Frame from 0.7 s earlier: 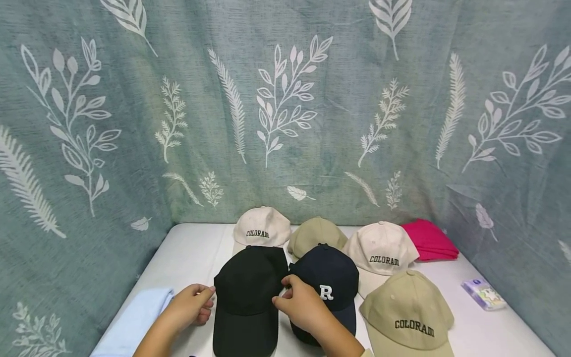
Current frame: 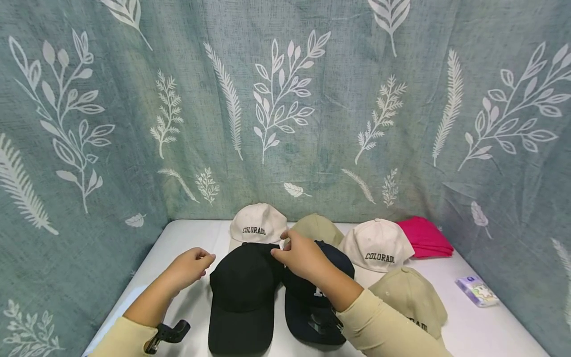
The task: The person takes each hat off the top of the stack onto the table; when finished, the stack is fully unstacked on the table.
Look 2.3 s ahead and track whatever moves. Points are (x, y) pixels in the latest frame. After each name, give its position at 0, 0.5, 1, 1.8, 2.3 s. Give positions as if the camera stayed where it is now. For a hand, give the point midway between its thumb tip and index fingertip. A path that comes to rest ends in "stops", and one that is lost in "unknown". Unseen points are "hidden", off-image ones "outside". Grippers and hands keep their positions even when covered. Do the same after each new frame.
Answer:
left hand: (223, 256) (226, 234) (236, 237) (250, 236) (246, 245)
right hand: (283, 242) (282, 221) (274, 226) (268, 226) (272, 231)

